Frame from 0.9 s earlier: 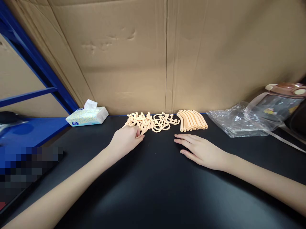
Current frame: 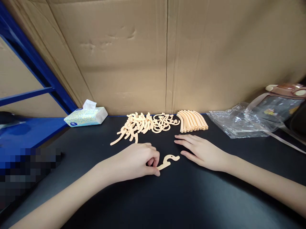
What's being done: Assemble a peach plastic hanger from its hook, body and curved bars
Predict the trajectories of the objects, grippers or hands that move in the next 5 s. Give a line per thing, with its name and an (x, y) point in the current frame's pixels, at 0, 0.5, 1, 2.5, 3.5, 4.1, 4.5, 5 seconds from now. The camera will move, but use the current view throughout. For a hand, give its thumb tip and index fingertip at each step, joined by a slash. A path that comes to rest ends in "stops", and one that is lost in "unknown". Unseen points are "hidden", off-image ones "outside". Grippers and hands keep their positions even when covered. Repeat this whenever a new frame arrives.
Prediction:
peach notched hanger end piece: (165, 164) (165, 165) (163, 168) (163, 168) (163, 168) (165, 161) (161, 150) (159, 150)
peach notched hanger end piece: hidden hidden hidden (165, 156) (158, 168) (165, 156) (163, 145) (159, 147)
left hand: (160, 174)/(152, 171) (163, 163)/(149, 161) (137, 143)/(131, 146) (160, 161)/(151, 167) (155, 176)/(143, 173) (162, 162)/(169, 156) (159, 149)/(167, 143) (160, 141)/(163, 135)

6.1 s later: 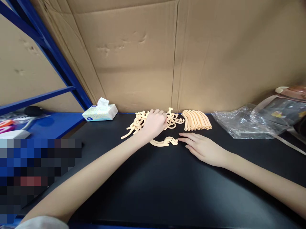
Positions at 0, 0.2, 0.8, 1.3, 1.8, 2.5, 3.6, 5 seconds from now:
peach hanger hook: (170, 117) (179, 125) (188, 155) (188, 154) (188, 153) (189, 154) (188, 155) (183, 163)
peach curved hanger bar: hidden hidden hidden hidden hidden hidden (202, 109) (189, 138)
peach curved hanger bar: hidden hidden hidden hidden hidden hidden (204, 108) (188, 135)
left hand: (166, 120)/(164, 121) (171, 130)/(172, 132) (184, 160)/(184, 161) (183, 158)/(185, 160) (182, 157)/(186, 160) (182, 159)/(188, 162) (182, 160)/(188, 160) (178, 170)/(182, 171)
right hand: (188, 146)/(179, 140) (188, 144)/(179, 140) (197, 139)/(184, 139) (195, 140)/(183, 140) (200, 118)/(197, 111) (196, 115)/(196, 106) (198, 104)/(203, 98) (192, 139)/(188, 131)

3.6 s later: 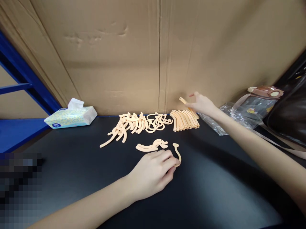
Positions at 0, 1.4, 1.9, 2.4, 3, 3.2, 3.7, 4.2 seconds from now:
peach hanger hook: (180, 159) (175, 170) (174, 172) (171, 179) (172, 179) (170, 177) (178, 131) (182, 124)
peach curved hanger bar: (190, 109) (179, 140) (179, 140) (181, 141) (182, 142) (182, 142) (182, 142) (184, 175)
peach curved hanger bar: (192, 107) (181, 138) (181, 138) (182, 139) (172, 137) stops
left hand: (173, 166)/(180, 166) (169, 180)/(174, 179) (170, 183)/(171, 182) (153, 152)/(154, 152) (152, 155)/(160, 147) (151, 153)/(159, 147) (151, 152)/(157, 143) (177, 185)/(184, 163)
right hand: (186, 104)/(190, 97) (182, 140)/(177, 132) (183, 141)/(176, 133) (182, 139)/(179, 134) (180, 166)/(171, 160) (178, 164)/(175, 165) (187, 137)/(185, 141) (184, 136)/(184, 139)

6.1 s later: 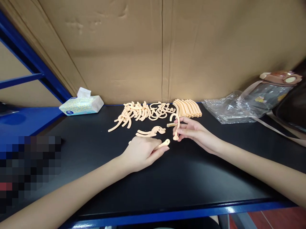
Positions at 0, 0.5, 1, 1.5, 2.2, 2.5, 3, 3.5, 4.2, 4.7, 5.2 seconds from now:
left hand: (166, 147)/(152, 154) (164, 149)/(164, 147) (164, 150)/(166, 148) (166, 146)/(168, 145) (164, 149)/(166, 147) (163, 149)/(167, 146) (160, 144)/(157, 150) (164, 148)/(166, 144) (164, 146)/(167, 141) (166, 148)/(168, 145) (165, 148)/(167, 144)
right hand: (176, 130)/(174, 124) (174, 133)/(171, 126) (173, 134)/(172, 128) (173, 134)/(174, 129) (172, 136)/(179, 132) (173, 135)/(177, 129) (172, 137)/(173, 128) (173, 133)/(170, 124) (174, 133)/(169, 122) (174, 134)/(169, 124) (174, 134)/(171, 120)

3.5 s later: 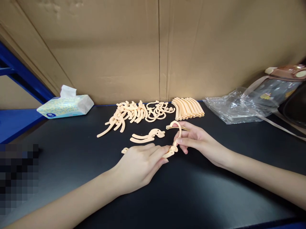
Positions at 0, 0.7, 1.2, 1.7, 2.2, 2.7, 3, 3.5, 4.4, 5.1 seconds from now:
peach hanger hook: (180, 127) (180, 128) (179, 129) (182, 128) (185, 128) (179, 126) (159, 119) (152, 122) (160, 127) (163, 128)
peach curved hanger bar: (164, 155) (164, 153) (166, 157) (166, 156) (167, 154) (162, 153) (154, 145) (136, 162) (134, 175) (138, 171)
peach curved hanger bar: (175, 127) (175, 127) (175, 127) (175, 127) (175, 127) (175, 127) (184, 128) (179, 130) (179, 151) (180, 153)
left hand: (164, 159)/(168, 154) (165, 156)/(169, 150) (167, 160)/(170, 155) (166, 160)/(169, 153) (166, 158)/(170, 152) (162, 156)/(169, 139) (163, 146)/(165, 136) (154, 134)/(160, 142) (160, 142)/(168, 144) (163, 146)/(169, 150)
right hand: (176, 140)/(172, 128) (177, 140)/(169, 126) (177, 141)/(170, 128) (177, 142)/(173, 124) (178, 143)/(173, 123) (177, 139)/(172, 126) (182, 129)/(179, 124) (185, 132)/(174, 127) (175, 155)/(176, 150) (177, 157)/(181, 151)

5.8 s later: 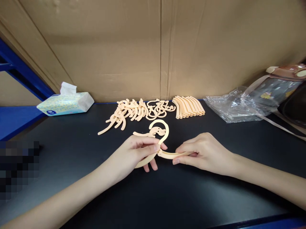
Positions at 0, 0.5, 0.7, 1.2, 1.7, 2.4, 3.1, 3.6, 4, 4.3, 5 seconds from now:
peach notched hanger end piece: (150, 137) (150, 137) (150, 137) (150, 137) (150, 137) (150, 137) (150, 137) (150, 137) (150, 137) (158, 139) (150, 137)
peach notched hanger end piece: (148, 134) (148, 134) (148, 134) (148, 134) (148, 134) (148, 134) (148, 134) (148, 134) (148, 134) (160, 135) (154, 132)
peach hanger hook: (166, 126) (169, 130) (169, 131) (171, 130) (170, 128) (171, 131) (179, 128) (183, 130) (182, 129) (182, 128) (182, 123)
peach curved hanger bar: (142, 163) (106, 166) (105, 164) (111, 160) (111, 156) (177, 160) (180, 148) (189, 149) (184, 151) (186, 150) (181, 144)
peach curved hanger bar: (181, 155) (182, 159) (182, 160) (184, 155) (175, 138) (178, 130) (183, 124) (185, 126) (183, 125) (183, 125) (183, 121)
left hand: (165, 146)/(168, 151) (161, 148)/(167, 155) (162, 150)/(166, 161) (164, 163)/(161, 157) (162, 155)/(158, 155) (167, 164)/(178, 157) (162, 150)/(168, 147) (161, 149)/(167, 149) (157, 142)/(165, 133) (151, 140)/(159, 137) (146, 133)/(158, 127)
right hand: (174, 162)/(179, 162) (172, 167)/(181, 169) (171, 167)/(182, 171) (174, 164)/(186, 164) (183, 142)/(180, 136) (185, 140)/(184, 139) (195, 128)/(189, 130) (198, 126)/(191, 129) (188, 135)/(182, 137) (182, 146)/(178, 145) (182, 145)/(188, 149)

